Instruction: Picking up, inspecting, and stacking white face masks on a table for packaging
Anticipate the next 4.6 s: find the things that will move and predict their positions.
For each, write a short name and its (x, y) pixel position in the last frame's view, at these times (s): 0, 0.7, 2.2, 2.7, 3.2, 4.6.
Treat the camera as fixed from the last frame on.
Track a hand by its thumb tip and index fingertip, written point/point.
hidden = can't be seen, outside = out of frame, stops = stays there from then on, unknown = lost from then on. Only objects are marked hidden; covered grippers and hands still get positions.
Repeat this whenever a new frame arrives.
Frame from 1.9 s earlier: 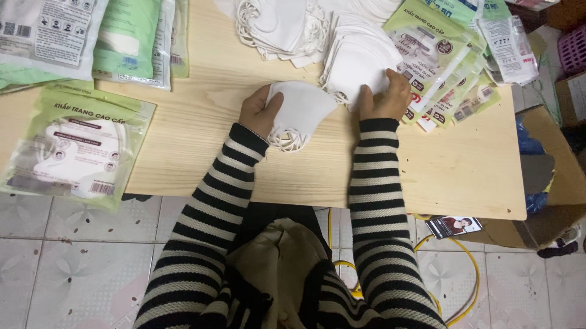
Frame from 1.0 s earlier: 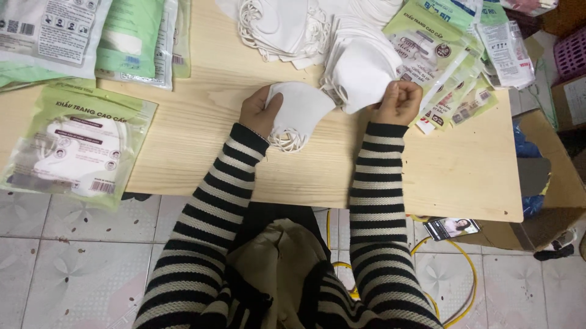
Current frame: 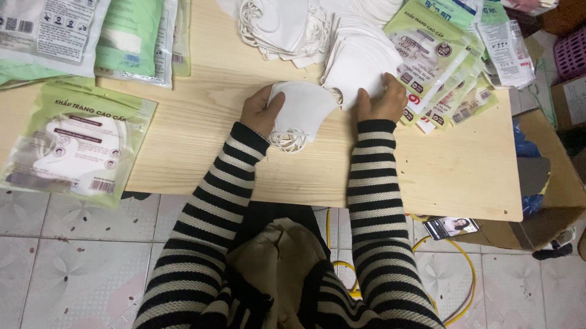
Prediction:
white face mask: (363, 68) (362, 84) (304, 107) hidden hidden hidden
white face mask: hidden hidden (362, 65) (370, 67) (310, 110) hidden
white face mask: hidden hidden hidden hidden (363, 64) (319, 102)
right hand: (363, 92)/(387, 76) (378, 82)/(383, 82) (375, 78)/(395, 68) (391, 77)/(393, 76) (328, 96)/(332, 94) (343, 94)/(348, 90)

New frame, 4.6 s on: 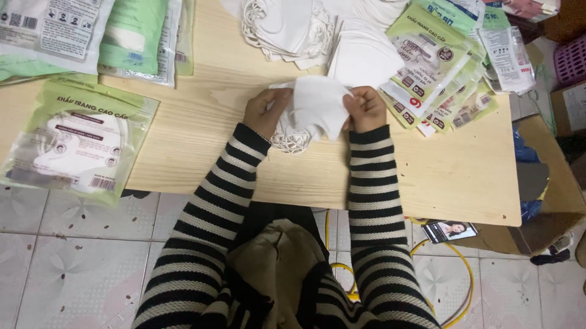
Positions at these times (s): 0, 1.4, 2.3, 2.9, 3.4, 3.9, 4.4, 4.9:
stack of white face masks: (299, 119) (307, 118) (309, 118) (308, 115) (308, 119) (312, 116) (311, 116) (304, 121)
white face mask: (321, 104) (312, 113) hidden hidden hidden hidden hidden hidden
white face mask: (366, 62) (383, 68) (316, 113) (312, 110) hidden hidden hidden hidden
white face mask: hidden hidden (367, 59) (374, 62) (318, 110) (316, 110) (315, 109) hidden
white face mask: hidden hidden hidden hidden (369, 61) (369, 61) (370, 64) (332, 102)
left hand: (290, 96)/(292, 91) (289, 96)/(291, 97) (292, 98)/(291, 104) (290, 94)/(291, 91) (288, 95)/(294, 87) (291, 98)/(296, 96) (289, 96)/(282, 115) (286, 97)/(291, 98)
right hand: (346, 96)/(350, 92) (404, 72)/(408, 73) (349, 86)/(358, 83) (391, 69)/(393, 68) (334, 98)/(336, 96) (379, 64)/(392, 58) (397, 67)/(399, 69) (366, 91)/(371, 88)

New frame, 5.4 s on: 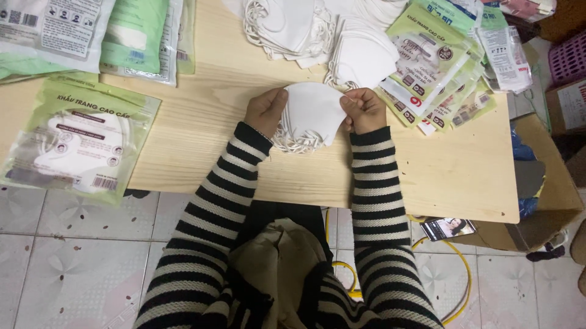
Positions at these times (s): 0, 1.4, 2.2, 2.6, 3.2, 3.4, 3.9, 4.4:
stack of white face masks: hidden (266, 83) (291, 116) (294, 110) (303, 118) (302, 118) (307, 121) (308, 124)
white face mask: hidden hidden (342, 83) (330, 94) (310, 114) (308, 113) (310, 118) (311, 120)
left hand: (284, 87)/(294, 88) (243, 77)/(239, 71) (274, 91)/(278, 89) (278, 93)/(282, 84) (284, 97)/(293, 89) (287, 98)/(295, 90) (286, 97)/(296, 99) (289, 99)/(297, 108)
right hand: (341, 99)/(346, 95) (295, 119)/(316, 84) (351, 89)/(373, 77) unknown

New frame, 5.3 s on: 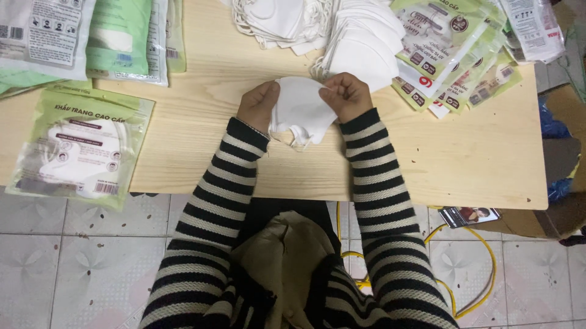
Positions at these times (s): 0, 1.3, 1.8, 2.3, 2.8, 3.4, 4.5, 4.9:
white face mask: (364, 60) (356, 74) (303, 104) (304, 105) hidden hidden hidden hidden
white face mask: hidden hidden (364, 59) (360, 61) (353, 77) (305, 107) stops
right hand: (321, 89)/(326, 85) (379, 65)/(382, 64) (322, 87)/(323, 84) (362, 79)/(385, 56) (374, 65)/(379, 65) (328, 82)/(332, 80) (368, 82)/(403, 53) (377, 78)/(407, 57)

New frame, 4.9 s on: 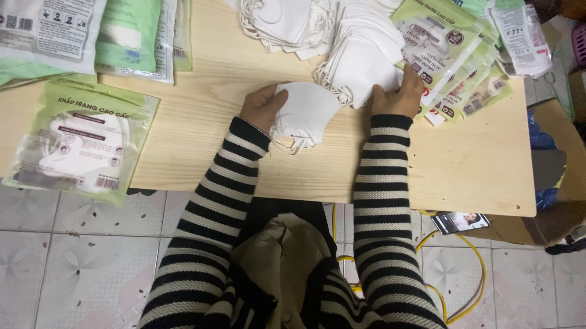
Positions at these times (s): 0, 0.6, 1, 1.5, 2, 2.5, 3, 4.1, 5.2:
white face mask: (365, 68) (371, 68) (325, 100) (310, 107) (310, 107) hidden hidden hidden hidden
white face mask: hidden hidden (363, 62) (363, 62) (361, 68) (328, 97) (309, 107) (309, 109) hidden
white face mask: hidden hidden hidden hidden hidden hidden (363, 60) (345, 83) (311, 105)
left hand: (286, 89)/(289, 82) (285, 88)/(288, 81) (281, 84)/(286, 81) (287, 90)/(288, 82) (287, 90)/(289, 83) (283, 86)/(287, 78) (288, 88)/(291, 81) (283, 103)/(294, 94) (288, 89)/(285, 103)
right hand: (377, 87)/(406, 67) (405, 77)/(404, 75) (354, 87)/(355, 85) (372, 80)/(384, 74) (380, 79)/(390, 76) (353, 88)/(358, 83) (339, 89)/(344, 89) (361, 87)/(373, 96) (332, 90)/(334, 91)

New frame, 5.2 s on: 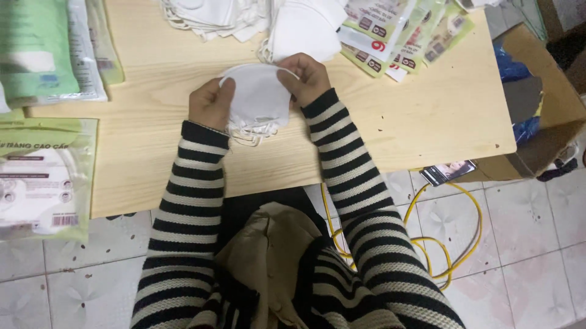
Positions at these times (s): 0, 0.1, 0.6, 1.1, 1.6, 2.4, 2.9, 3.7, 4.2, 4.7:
white face mask: (305, 35) (305, 35) (305, 35) (307, 45) (309, 54) (316, 62) (273, 83) (270, 91) hidden hidden
white face mask: hidden hidden hidden hidden hidden hidden (308, 32) (310, 37) (307, 56) (270, 91)
left hand: (231, 80)/(232, 96) (230, 80)/(231, 95) (234, 82)/(237, 93) (232, 81)/(236, 90) (237, 85)/(242, 92) (221, 77)/(225, 97) (231, 77)/(235, 99) (234, 79)/(245, 78) (235, 81)/(246, 78) (236, 80)/(244, 90)
right hand: (278, 70)/(280, 71) (288, 65)/(288, 65) (314, 55)/(336, 35) unknown

